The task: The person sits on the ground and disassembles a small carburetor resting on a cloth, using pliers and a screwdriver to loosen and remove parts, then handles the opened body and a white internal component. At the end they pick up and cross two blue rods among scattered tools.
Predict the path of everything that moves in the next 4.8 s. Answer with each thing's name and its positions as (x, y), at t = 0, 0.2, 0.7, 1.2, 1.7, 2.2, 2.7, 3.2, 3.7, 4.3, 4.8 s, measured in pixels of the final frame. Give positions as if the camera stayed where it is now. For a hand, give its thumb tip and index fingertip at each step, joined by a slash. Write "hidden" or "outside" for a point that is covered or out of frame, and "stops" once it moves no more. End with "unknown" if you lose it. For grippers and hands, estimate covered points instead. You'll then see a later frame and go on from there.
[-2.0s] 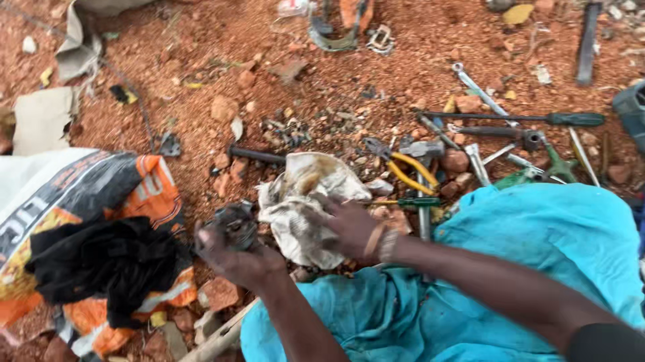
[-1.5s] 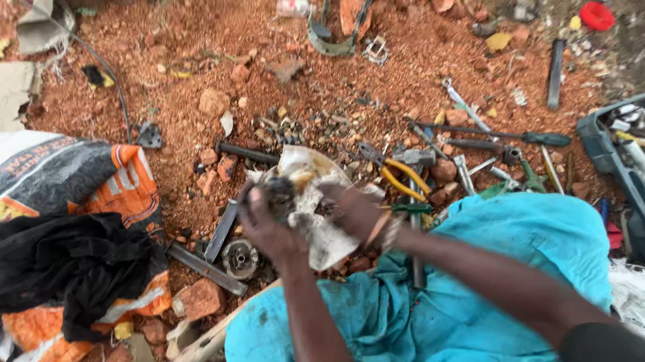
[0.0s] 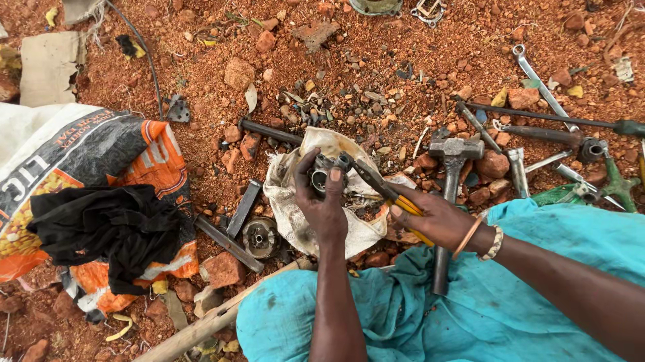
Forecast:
yellow-handled pliers: (395, 198) (394, 194) (397, 183) (400, 201) (394, 183) (400, 200) (397, 199) (401, 200) (399, 198) (397, 200) (392, 185)
right hand: (391, 213)/(384, 186) (391, 210)/(389, 180) (402, 203)/(396, 163) (402, 207)/(384, 200) (396, 205)/(389, 164) (401, 206)/(382, 191) (396, 208)/(380, 195) (400, 205)/(386, 203) (398, 206)/(382, 189) (398, 212)/(382, 189) (405, 208)/(391, 169)

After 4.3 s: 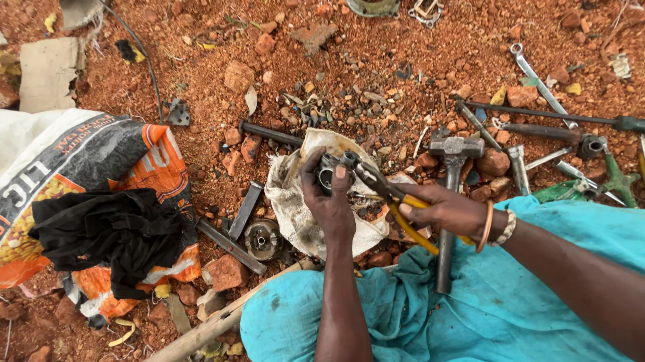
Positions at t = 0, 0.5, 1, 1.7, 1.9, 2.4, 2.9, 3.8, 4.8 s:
small metal carburetor: (334, 171) (335, 170) (337, 171) (338, 171) (338, 171) (338, 170) (337, 170) (375, 166) (343, 173)
yellow-handled pliers: (401, 200) (396, 185) (409, 200) (408, 198) (408, 198) (399, 185) (405, 198) (455, 175) (420, 164)
left hand: (341, 168)/(323, 151) (344, 167)/(324, 151) (346, 170)/(328, 152) (348, 170)/(330, 152) (348, 169)/(330, 152) (350, 168)/(332, 151) (342, 168)/(327, 152) (372, 168)/(359, 153) (343, 165)/(331, 155)
right hand: (402, 212)/(385, 190) (410, 208)/(394, 169) (410, 204)/(394, 196) (410, 209)/(394, 183) (411, 206)/(391, 182) (402, 211)/(391, 184) (407, 208)/(388, 186) (399, 173)/(397, 167) (415, 201)/(426, 192)

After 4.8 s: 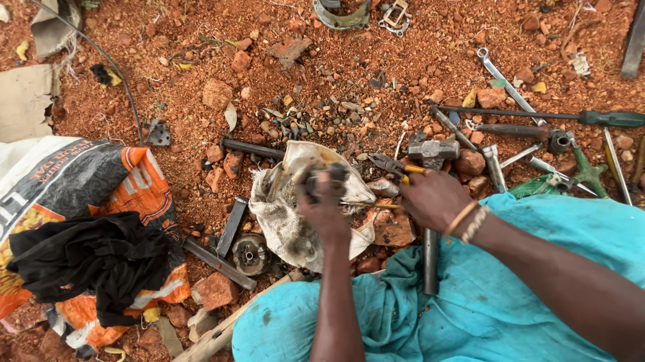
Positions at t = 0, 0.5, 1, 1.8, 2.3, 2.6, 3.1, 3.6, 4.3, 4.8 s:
yellow-handled pliers: (400, 169) (402, 171) (395, 199) (377, 199) (382, 206) (379, 198) (382, 205) (378, 190) (382, 203) (397, 167)
left hand: (324, 175)/(313, 167) (300, 178)/(294, 170) (306, 176)/(299, 164) (325, 176)/(309, 165) (316, 178)/(302, 165) (320, 177)/(303, 164) (317, 177)/(302, 165) (322, 176)/(307, 165) (319, 176)/(304, 164) (311, 181)/(299, 162)
right hand: (398, 206)/(408, 196) (420, 191)/(419, 166) (403, 211)/(403, 213) (381, 218)/(382, 200) (391, 205)/(383, 213) (385, 207)/(385, 207) (388, 210)/(375, 211) (388, 213)/(382, 183) (389, 208)/(374, 203) (426, 180)/(401, 152)

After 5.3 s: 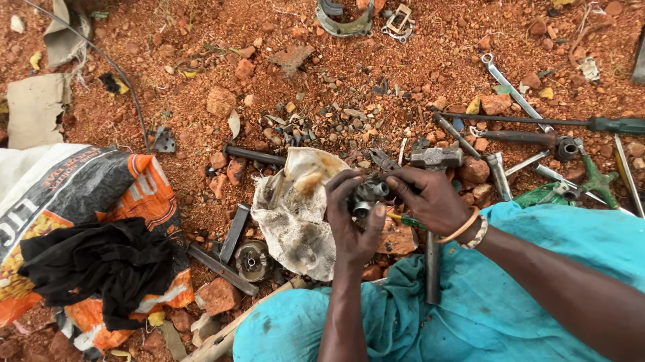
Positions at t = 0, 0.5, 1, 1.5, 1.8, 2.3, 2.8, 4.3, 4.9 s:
left hand: (380, 207)/(360, 181) (384, 207)/(369, 167) (369, 191)/(372, 174) (366, 191)/(366, 181) (367, 189)/(367, 181) (368, 189)/(367, 180) (365, 187)/(365, 177) (362, 185)/(364, 178) (359, 186)/(359, 178)
right hand: (390, 186)/(386, 179) (393, 184)/(391, 170) (390, 189)/(389, 177) (382, 203)/(387, 189) (386, 201)/(389, 187) (386, 199)/(391, 187) (386, 198)/(390, 185) (384, 199)/(388, 186) (406, 176)/(402, 169)

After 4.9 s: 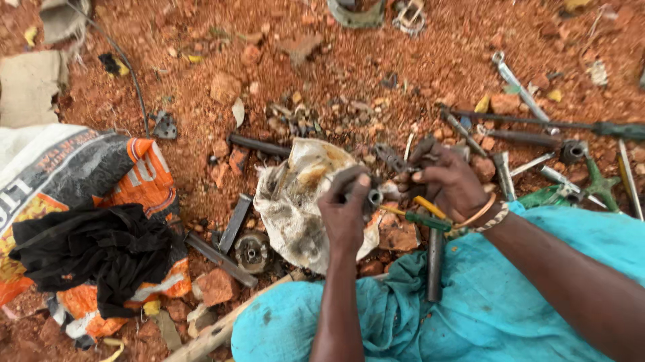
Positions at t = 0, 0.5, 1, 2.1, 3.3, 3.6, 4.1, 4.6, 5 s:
small metal carburetor: (369, 197) (344, 190) (319, 188) (373, 206) (379, 197) (378, 195) (374, 191) (376, 196) (365, 207)
left hand: (366, 181)/(365, 172) (348, 178)/(342, 173) (298, 175)/(307, 165) (373, 211)/(357, 178) (409, 216)/(328, 156) (406, 216)/(327, 157) (380, 210)/(331, 151) (345, 185)/(353, 153) (331, 205)/(337, 153)
right hand: (415, 172)/(410, 165) (393, 193)/(387, 186) outside (392, 205)/(382, 181) (408, 187)/(399, 171) (408, 184)/(398, 170) (403, 188)/(395, 171) (401, 192)/(400, 173) (387, 234)/(388, 189)

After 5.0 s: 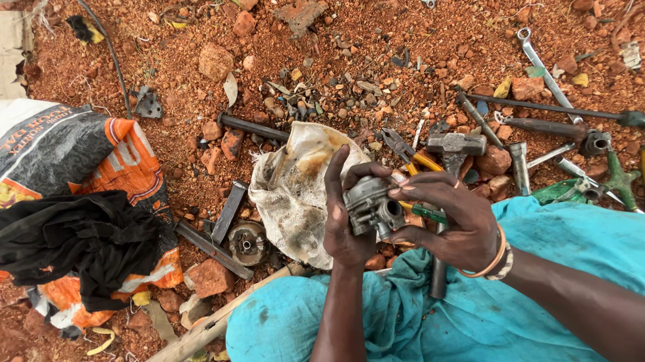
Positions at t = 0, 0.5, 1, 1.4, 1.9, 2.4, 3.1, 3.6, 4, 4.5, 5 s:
small metal carburetor: (373, 206) (374, 188) (391, 175) (392, 176) (320, 166) (322, 171) (322, 171) (322, 171) (322, 171) (322, 171) hidden
black rag: (78, 244) (78, 244) (78, 244) (78, 244) (78, 244) (78, 244) (67, 268) (463, 241) (619, 207) (517, 233) (422, 241)
left hand: (338, 208)/(343, 146) (335, 196)/(333, 142) (365, 196)/(362, 143) (386, 200)/(364, 146) (340, 171)/(303, 149) (300, 217)/(287, 206) (55, 273)/(34, 259) (355, 222)/(343, 197) (581, 270)/(557, 220) (486, 189)/(470, 162) (444, 293)/(420, 225)
right hand: (398, 239)/(402, 190) (387, 220)/(393, 166) (419, 183)/(407, 153) (429, 175)/(403, 161) (434, 137)/(419, 131) (430, 177)/(422, 159) (415, 207)/(402, 172) (456, 238)/(415, 213) (604, 200)/(538, 161) (578, 241)/(491, 199) (455, 242)/(425, 208)

